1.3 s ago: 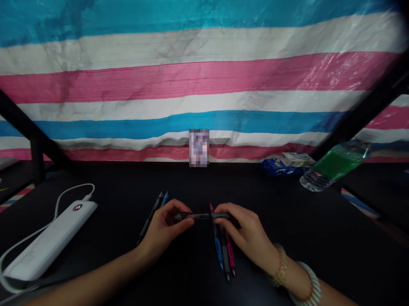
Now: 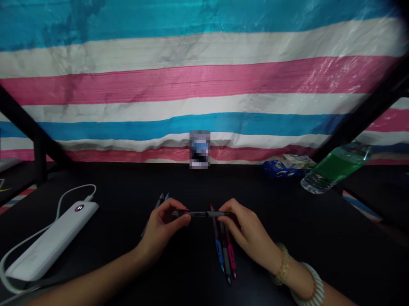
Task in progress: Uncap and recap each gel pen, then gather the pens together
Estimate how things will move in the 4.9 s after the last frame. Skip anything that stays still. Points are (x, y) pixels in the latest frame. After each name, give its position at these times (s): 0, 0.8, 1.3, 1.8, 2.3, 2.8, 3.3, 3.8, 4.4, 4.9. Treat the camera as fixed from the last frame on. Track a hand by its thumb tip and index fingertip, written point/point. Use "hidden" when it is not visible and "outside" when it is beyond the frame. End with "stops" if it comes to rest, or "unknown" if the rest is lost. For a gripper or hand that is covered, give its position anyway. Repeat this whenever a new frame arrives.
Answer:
black gel pen with grey grip: (201, 213) (197, 218) (196, 220) (195, 220) (196, 219) (179, 220) (164, 216) (165, 218) (165, 219) (164, 216)
left hand: (191, 215)/(185, 212) (191, 218)/(185, 213) (189, 218)/(183, 212) (189, 217)/(182, 213) (183, 206)/(175, 189) (178, 198)/(175, 185) (174, 192)/(171, 182) (177, 193)/(176, 185) (174, 195)/(177, 185) (191, 221)/(201, 200)
right hand: (222, 214)/(220, 217) (219, 220)/(223, 230) (217, 222)/(224, 241) (216, 215)/(229, 243) (218, 215)/(217, 244) (229, 205)/(219, 217) (227, 207)/(220, 217) (227, 207)/(220, 215) (227, 206)/(220, 213) (232, 202)/(224, 207)

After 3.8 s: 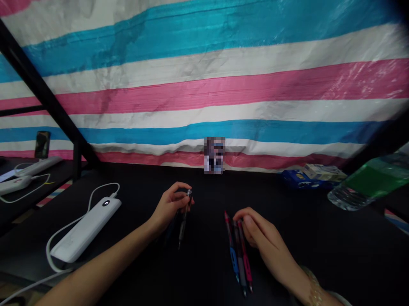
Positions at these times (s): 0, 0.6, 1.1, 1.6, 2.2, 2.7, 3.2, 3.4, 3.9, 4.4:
red gel pen with blue grip: (231, 247) (231, 247) (231, 247) (222, 249) (217, 235) (217, 242) (219, 240) (219, 239) (218, 235) (217, 232)
left hand: (192, 197)/(191, 189) (189, 199)/(192, 189) (205, 226)/(215, 205) (217, 247)/(222, 246) (217, 238)/(212, 235) (211, 245)/(208, 248) (214, 239)/(213, 240) (217, 245)/(219, 241) (213, 246)/(213, 255) (214, 235)/(212, 235)
right hand: (243, 215)/(235, 223) (243, 214)/(235, 221) (249, 211)/(239, 214) (245, 211)/(238, 221) (236, 240)/(220, 237) (238, 245)/(230, 250) (229, 247)/(214, 233) (231, 253)/(223, 251) (236, 253)/(226, 253) (231, 232)/(230, 244)

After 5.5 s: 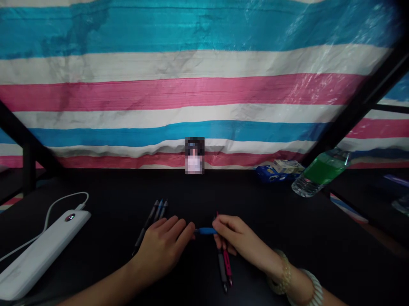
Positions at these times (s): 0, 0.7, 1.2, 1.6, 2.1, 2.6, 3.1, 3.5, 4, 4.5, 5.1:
red gel pen with blue grip: (194, 230) (197, 227) (199, 218) (197, 210) (198, 209) (198, 214) (195, 222) (195, 217) (194, 219) (193, 218) (193, 225)
left hand: (191, 232)/(194, 226) (187, 228)/(195, 218) (181, 219)/(189, 208) (180, 210)/(176, 204) (179, 210)/(175, 205) (183, 216)/(179, 211) (188, 226)/(181, 223) (185, 222)/(180, 218) (185, 222)/(180, 217) (184, 220)/(178, 216) (184, 225)/(179, 225)
right hand: (209, 222)/(216, 237) (212, 228)/(215, 230) (225, 217)/(226, 216) (229, 211)/(230, 212) (231, 210)/(233, 210) (227, 212)/(229, 213) (216, 216)/(219, 229) (217, 218)/(214, 221) (217, 217)/(217, 230) (216, 220)/(216, 227) (215, 215)/(228, 243)

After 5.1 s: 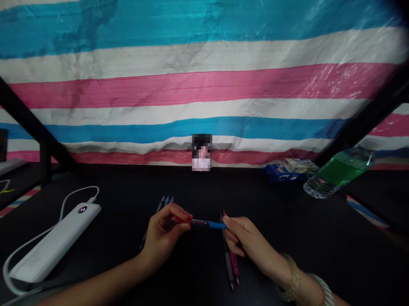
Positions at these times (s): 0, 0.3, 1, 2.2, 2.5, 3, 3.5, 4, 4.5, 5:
red gel pen with blue grip: (200, 222) (200, 218) (197, 222) (162, 219) (171, 221) (183, 215) stops
black gel pen with grey grip: (227, 254) (227, 254) (227, 254) (227, 254) (227, 254) (227, 254) (219, 264) (216, 232) (204, 237) (204, 234)
left hand: (191, 222)/(186, 222) (188, 219)/(184, 218) (189, 218)/(183, 210) (173, 191)/(166, 182) (181, 195)/(179, 186) (182, 202)/(183, 189) (215, 260)/(226, 261) (203, 239)/(216, 235) (199, 239)/(196, 245) (199, 233)/(195, 244)
right hand: (222, 213)/(235, 242) (221, 219)/(225, 235) (218, 224)/(225, 244) (227, 217)/(220, 217) (229, 216)/(221, 219) (238, 199)/(231, 207) (240, 198)/(232, 208) (218, 239)/(215, 244) (224, 241)/(216, 244) (218, 235)/(210, 228)

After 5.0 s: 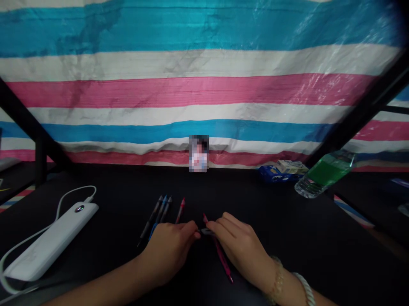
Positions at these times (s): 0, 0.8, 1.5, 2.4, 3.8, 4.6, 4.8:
black gel pen with grey grip: (200, 231) (199, 230) (202, 231) (202, 232) (206, 217) stops
left hand: (195, 230)/(192, 241) (197, 232)/(197, 229) (193, 233)/(201, 225) (193, 234)/(202, 230) (184, 219)/(189, 212) (187, 223)/(192, 216) (188, 222)/(193, 217)
right hand: (214, 232)/(206, 226) (216, 224)/(217, 237) (215, 227)/(218, 235) (213, 229)/(217, 238) (236, 222)/(241, 220) (233, 222)/(239, 222) (232, 221)/(237, 221)

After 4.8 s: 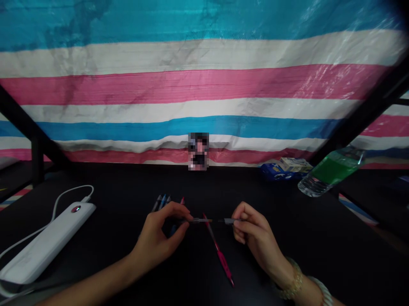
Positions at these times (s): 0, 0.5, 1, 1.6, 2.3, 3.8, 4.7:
black gel pen with grey grip: (206, 220) (204, 226) (204, 231) (200, 226) (201, 226) (183, 230) (185, 236)
left hand: (186, 222)/(191, 217) (191, 228)/(191, 227) (195, 233)/(195, 233) (193, 228)/(194, 225) (194, 228)/(199, 226) (184, 210)/(179, 188) (187, 211)/(181, 195)
right hand: (232, 221)/(238, 222) (223, 227)/(225, 227) (223, 226)/(222, 236) (227, 220)/(225, 232) (227, 223)/(223, 229) (224, 214)/(213, 223) (223, 214)/(216, 224)

